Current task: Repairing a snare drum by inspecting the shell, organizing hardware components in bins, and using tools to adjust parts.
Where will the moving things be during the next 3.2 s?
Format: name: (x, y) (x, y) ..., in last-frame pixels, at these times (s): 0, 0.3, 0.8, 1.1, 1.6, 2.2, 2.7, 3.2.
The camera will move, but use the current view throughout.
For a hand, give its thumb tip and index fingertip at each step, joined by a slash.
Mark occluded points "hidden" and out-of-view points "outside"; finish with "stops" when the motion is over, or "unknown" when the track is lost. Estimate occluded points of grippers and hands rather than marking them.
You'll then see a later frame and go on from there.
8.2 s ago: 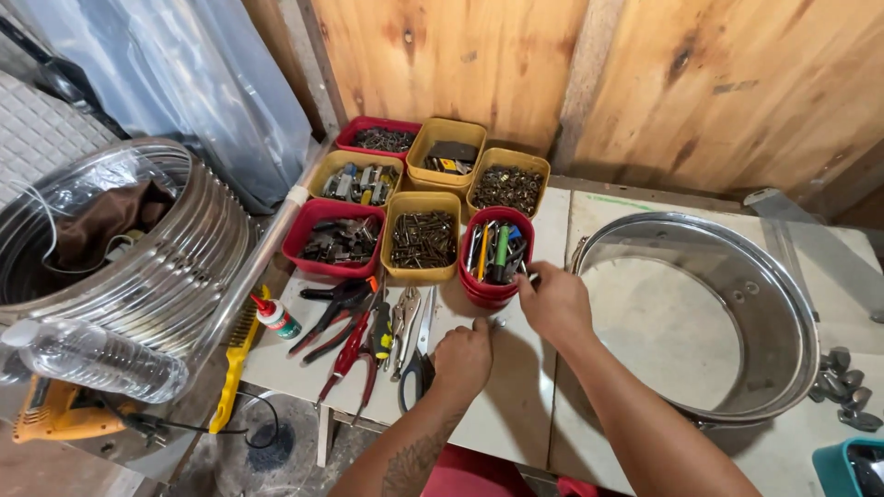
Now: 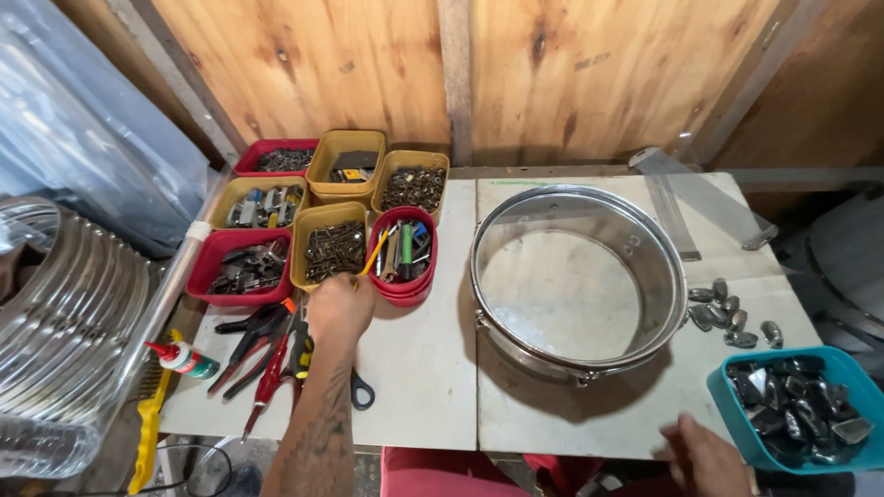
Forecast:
metal snare drum: (577, 283) (580, 282) (595, 276) (602, 249) (603, 236) (580, 235) (574, 232) (579, 244)
yellow pencil: (373, 255) (386, 302) (397, 313) (426, 295) (466, 289) (492, 299) (468, 283) (480, 239)
left hand: (362, 277)/(358, 295) (374, 335)/(384, 346) (386, 344)/(399, 352) (418, 352)/(428, 348) (433, 351)/(433, 342) (467, 357)/(467, 360) (440, 335)/(446, 333) (456, 286)/(448, 285)
right hand: (687, 412)/(660, 434) (630, 342)/(597, 365) (629, 342)/(608, 360) (618, 316)/(608, 329) (604, 323)/(597, 328) (595, 332)/(587, 345) (575, 327)/(572, 338) (584, 313)/(582, 334)

